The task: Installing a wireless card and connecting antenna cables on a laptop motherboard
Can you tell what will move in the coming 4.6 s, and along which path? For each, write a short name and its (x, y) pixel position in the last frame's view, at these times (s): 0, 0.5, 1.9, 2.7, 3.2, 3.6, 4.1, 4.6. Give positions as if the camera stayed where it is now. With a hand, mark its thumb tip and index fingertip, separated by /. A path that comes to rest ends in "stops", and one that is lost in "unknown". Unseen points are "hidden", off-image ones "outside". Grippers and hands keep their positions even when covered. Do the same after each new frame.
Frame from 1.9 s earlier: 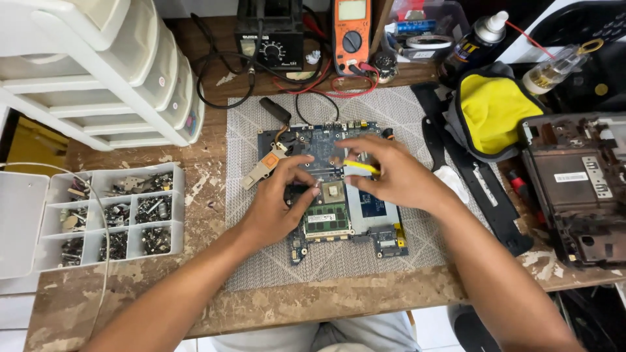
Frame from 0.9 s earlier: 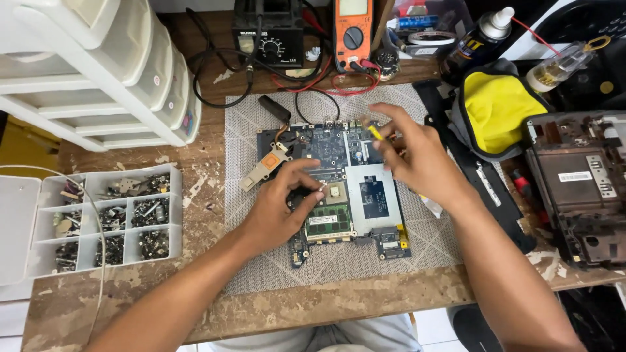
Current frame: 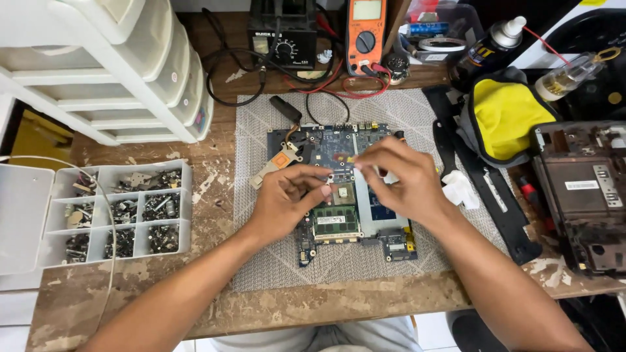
yellow utility knife: (378, 172) (371, 182) (375, 190) (371, 188) (365, 181) (367, 181) (369, 192) (368, 183)
left hand: (327, 192)/(331, 174) (326, 189)/(328, 167) (338, 203)/(333, 183) (334, 191)/(329, 187) (336, 188)/(333, 175) (333, 192)/(330, 174) (334, 200)/(318, 181) (335, 203)/(325, 154)
right hand: (365, 164)/(355, 168) (354, 175)/(348, 179) (352, 183)/(348, 185) (348, 182)/(344, 188) (351, 173)/(344, 180) (350, 173)/(340, 178) (344, 186)/(336, 193) (349, 174)/(342, 179)

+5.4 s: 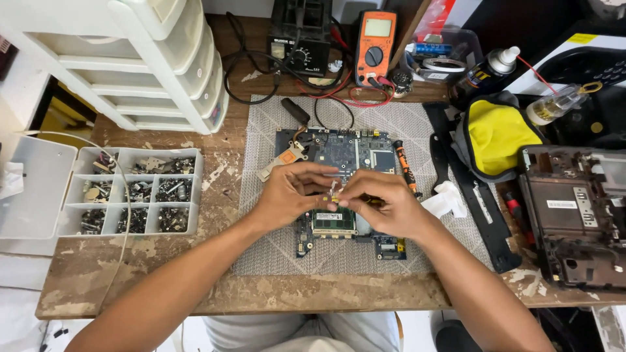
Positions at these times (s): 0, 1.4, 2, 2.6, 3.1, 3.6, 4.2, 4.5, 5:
yellow utility knife: (367, 200) (377, 185) (371, 188) (369, 190) (378, 186) (375, 178) (373, 183) (371, 188) (433, 165)
left hand: (337, 207)/(337, 170) (341, 209)/(337, 169) (342, 215)/(343, 174) (338, 207)/(346, 179) (342, 203)/(347, 180) (336, 195)/(327, 158) (338, 199)/(325, 146) (338, 200)/(324, 147) (334, 199)/(334, 157)
right hand: (347, 197)/(338, 202) (353, 178)/(351, 172) (338, 200)/(336, 185) (341, 202)/(336, 173) (350, 201)/(345, 170) (371, 175)/(365, 174) (358, 182)/(361, 189) (355, 189)/(355, 194) (423, 131)/(430, 132)

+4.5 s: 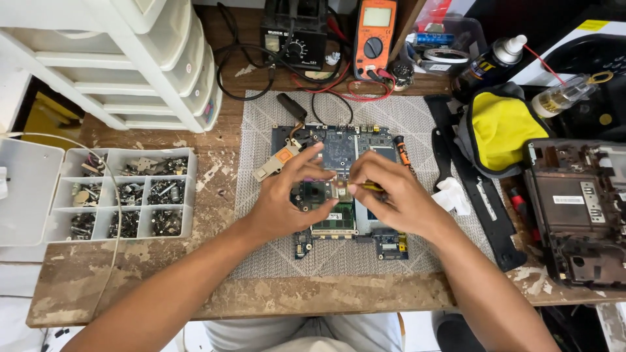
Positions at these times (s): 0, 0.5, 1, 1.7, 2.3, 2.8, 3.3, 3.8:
yellow utility knife: (372, 188) (437, 162) (416, 160) stops
left hand: (337, 200)/(322, 145) (334, 198)/(332, 155) (333, 195)/(339, 159) (316, 196)/(339, 170) (309, 188)/(318, 185) (309, 187)/(316, 186) (309, 185)/(315, 185) (310, 197)/(319, 197)
right hand: (355, 187)/(355, 193) (425, 126)/(432, 127) (365, 172)/(363, 152) (340, 182)/(332, 174) (334, 184)/(327, 180) stops

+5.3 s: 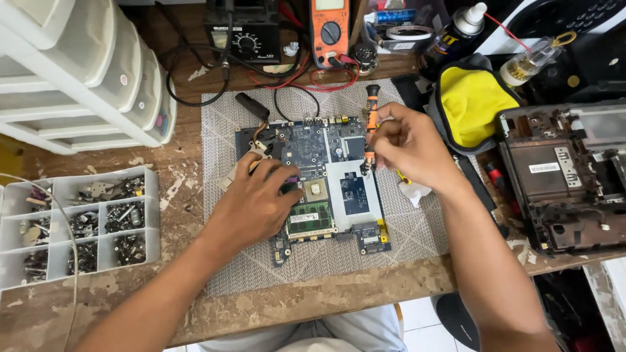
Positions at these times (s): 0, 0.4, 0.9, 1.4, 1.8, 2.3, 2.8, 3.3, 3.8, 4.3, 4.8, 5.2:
orange and black precision screwdriver: (371, 130) (367, 130) (360, 124) (339, 140) (336, 143) (342, 148) (339, 155) stops
left hand: (287, 196)/(295, 200) (282, 197)/(297, 197) (225, 157)/(244, 165) (299, 213)/(301, 224) (294, 212)/(302, 223) (303, 194)/(301, 167) (300, 192)/(301, 179) (300, 195)/(299, 177) (301, 196)/(299, 180) (301, 195)/(299, 180) (299, 195)/(297, 181) (296, 194)/(298, 188)
right hand: (377, 144)/(369, 126) (374, 137)/(372, 101) (360, 133)/(390, 80) (337, 152)/(360, 104) (337, 154)/(358, 107) (342, 157)/(370, 110) (340, 170)/(365, 120) (340, 166)/(360, 122) (340, 164)/(360, 130) (338, 167)/(355, 129) (335, 172)/(353, 131) (335, 165)/(352, 132)

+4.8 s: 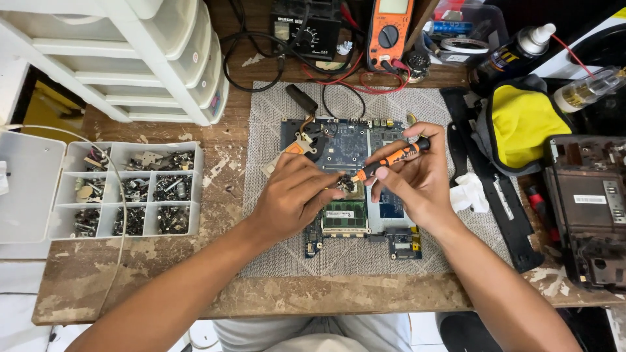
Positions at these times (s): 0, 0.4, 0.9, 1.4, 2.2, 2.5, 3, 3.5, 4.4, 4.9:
orange and black precision screwdriver: (387, 160) (387, 161) (386, 162) (388, 164) (387, 163) (398, 157) (397, 158) (399, 150) (367, 163) (362, 166)
left hand: (345, 191)/(343, 177) (342, 189)/(343, 184) (340, 192)/(340, 193) (337, 186)/(348, 182) (336, 179)/(340, 176) (333, 174)/(338, 172) (334, 173)/(338, 171) (339, 185)/(341, 162) (334, 200)/(335, 179) (335, 201)/(335, 182)
right hand: (382, 173)/(407, 136) (382, 167)/(404, 137) (384, 164)/(402, 144) (380, 165)/(408, 152) (380, 166)/(408, 155) (393, 155)/(421, 147) (387, 161)/(419, 150) (404, 146)/(427, 126) (367, 176)/(392, 142) (362, 179)/(381, 148)

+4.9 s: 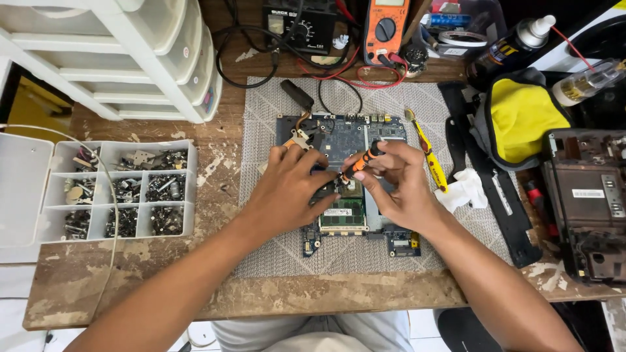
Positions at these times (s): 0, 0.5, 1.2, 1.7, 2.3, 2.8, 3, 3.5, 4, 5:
orange and black precision screwdriver: (360, 163) (355, 170) (356, 170) (352, 170) (350, 169) (352, 172) (349, 173) (355, 168) (347, 175) (353, 168)
right hand: (360, 176)/(379, 145) (356, 180)/(364, 154) (349, 183)/(372, 164) (347, 185)/(365, 161) (340, 186)/(360, 153) (347, 186)/(363, 159) (342, 189)/(358, 157) (352, 182)/(375, 157) (337, 185)/(357, 158) (351, 182)/(365, 157)

